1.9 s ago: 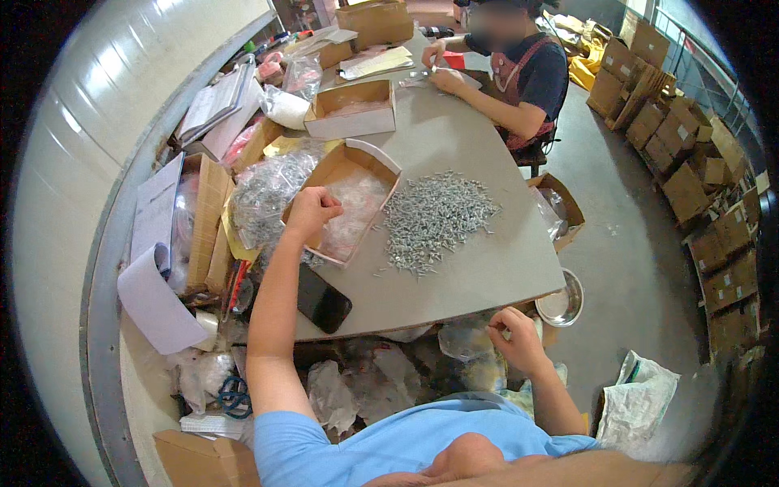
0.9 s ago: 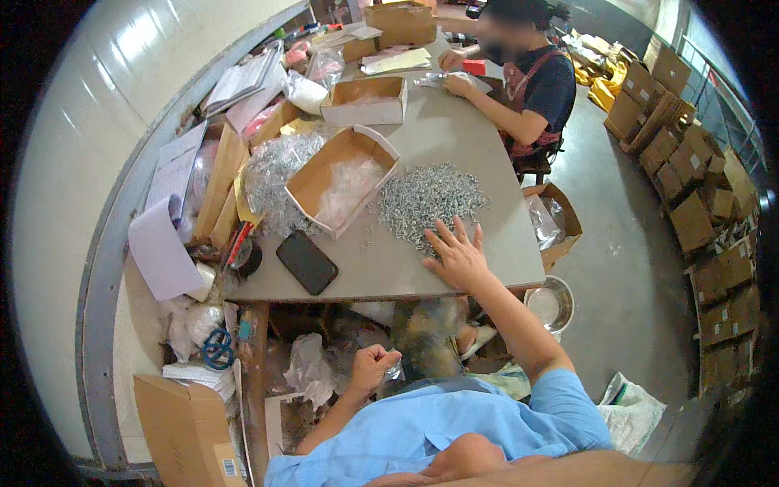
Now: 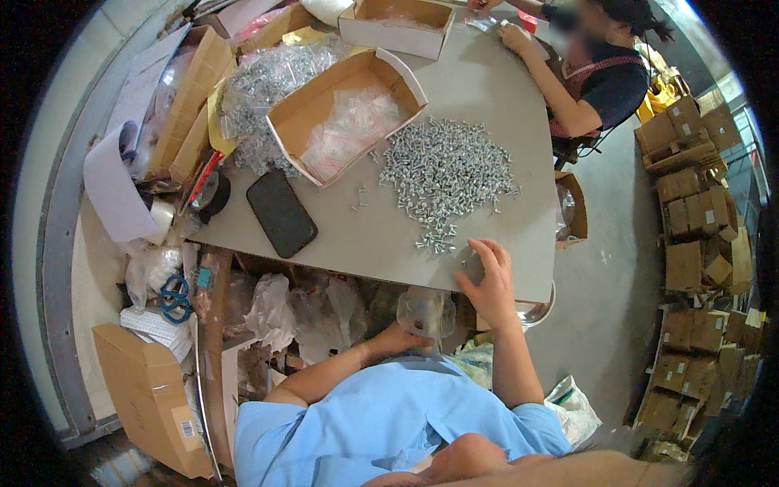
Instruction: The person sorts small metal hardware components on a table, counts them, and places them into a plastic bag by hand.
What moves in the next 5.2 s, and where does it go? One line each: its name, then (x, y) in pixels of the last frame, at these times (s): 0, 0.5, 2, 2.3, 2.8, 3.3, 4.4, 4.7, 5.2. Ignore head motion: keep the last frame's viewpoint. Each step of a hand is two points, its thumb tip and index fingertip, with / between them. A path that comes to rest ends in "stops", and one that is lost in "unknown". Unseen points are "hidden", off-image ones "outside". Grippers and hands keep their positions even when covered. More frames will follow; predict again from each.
right hand: (462, 276)/(473, 242) (446, 273)/(450, 254) (438, 299)/(438, 287) (423, 255)/(429, 245) (435, 293)/(437, 282) (431, 255)/(436, 237) (435, 277)/(439, 260) (421, 257)/(433, 233) (416, 264)/(418, 257)

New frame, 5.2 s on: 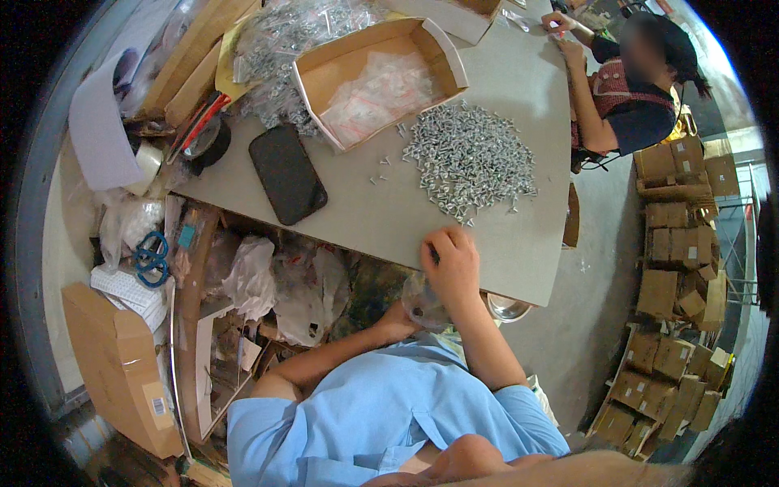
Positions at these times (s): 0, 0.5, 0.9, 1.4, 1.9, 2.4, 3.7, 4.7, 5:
small clear plastic bag: hidden hidden hidden hidden (376, 316) (427, 302) hidden (574, 196) hidden
pile of small silver screws: (470, 158) (470, 158) (470, 158) (470, 158) (470, 158) (470, 158) (470, 158) (482, 150) (482, 146)
left hand: (435, 326)/(433, 311) (430, 326)/(427, 312) (436, 325)/(427, 313) (426, 320)/(423, 303) (381, 327)/(380, 310) (428, 321)/(432, 293) (416, 176)/(408, 129) (479, 180)/(477, 138) (467, 142)/(464, 120)
right hand: (426, 249)/(430, 242) (467, 226)/(478, 222) (493, 239)/(499, 238) (471, 239)/(475, 234) (504, 279)/(505, 266) (442, 322)/(444, 315) (497, 211)/(502, 211) (560, 210)/(567, 201) (500, 183)/(517, 166)

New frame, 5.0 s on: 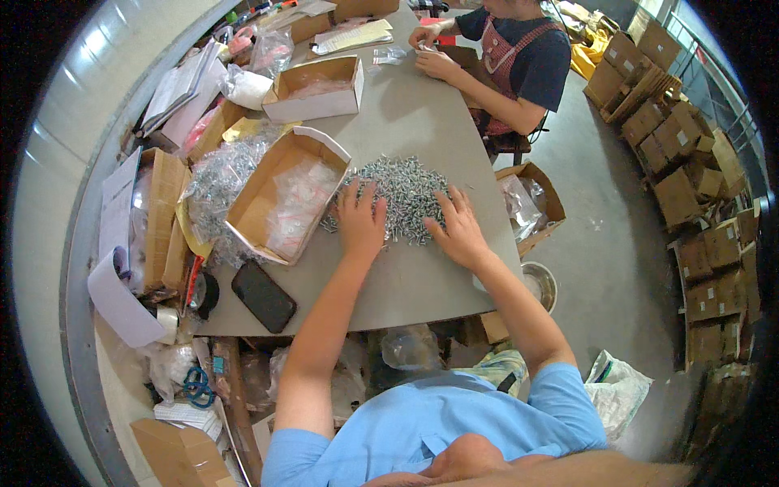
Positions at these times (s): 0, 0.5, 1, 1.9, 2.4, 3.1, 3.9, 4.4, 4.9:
pile of small silver screws: (397, 198) (391, 195) (386, 188) (393, 192) (389, 209) (386, 217) stops
left hand: (385, 202)/(374, 185) (385, 180)/(382, 177) (357, 188)/(367, 186) (367, 201)/(375, 199) (357, 234)/(359, 230) (405, 298)/(380, 256) (291, 212)/(288, 204) (287, 216)/(284, 210) (272, 201)/(271, 197)
right hand: (429, 219)/(438, 194) (395, 176)/(397, 175) (369, 186)/(367, 187) (373, 201)/(373, 201) (359, 230)/(361, 226) (443, 239)/(428, 238) (441, 253)/(440, 239) stops

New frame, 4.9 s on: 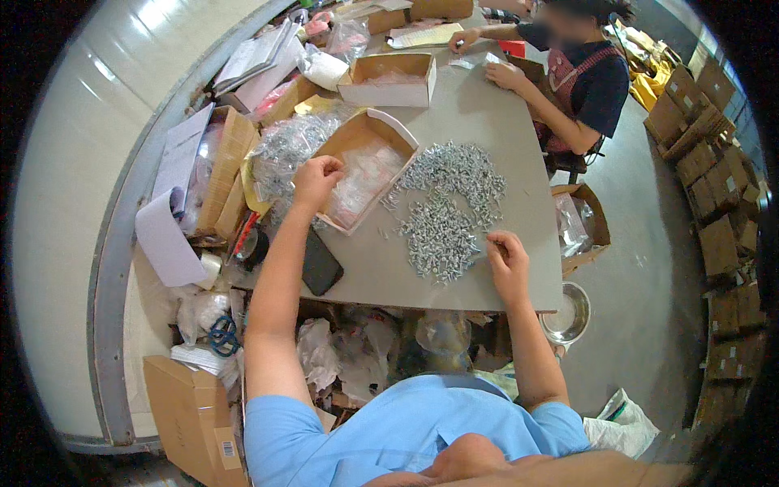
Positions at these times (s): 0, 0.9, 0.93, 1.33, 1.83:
small clear plastic bag: (342, 189) (420, 356) (422, 357) hidden hidden
left hand: (341, 172)/(340, 169) (420, 356)/(419, 353) (422, 358)/(421, 356) (453, 372)/(456, 357) (467, 365)/(461, 352)
right hand: (491, 247)/(491, 238) (472, 304)/(471, 274) (473, 304)/(473, 273) (474, 296)/(473, 278) (479, 294)/(480, 283)

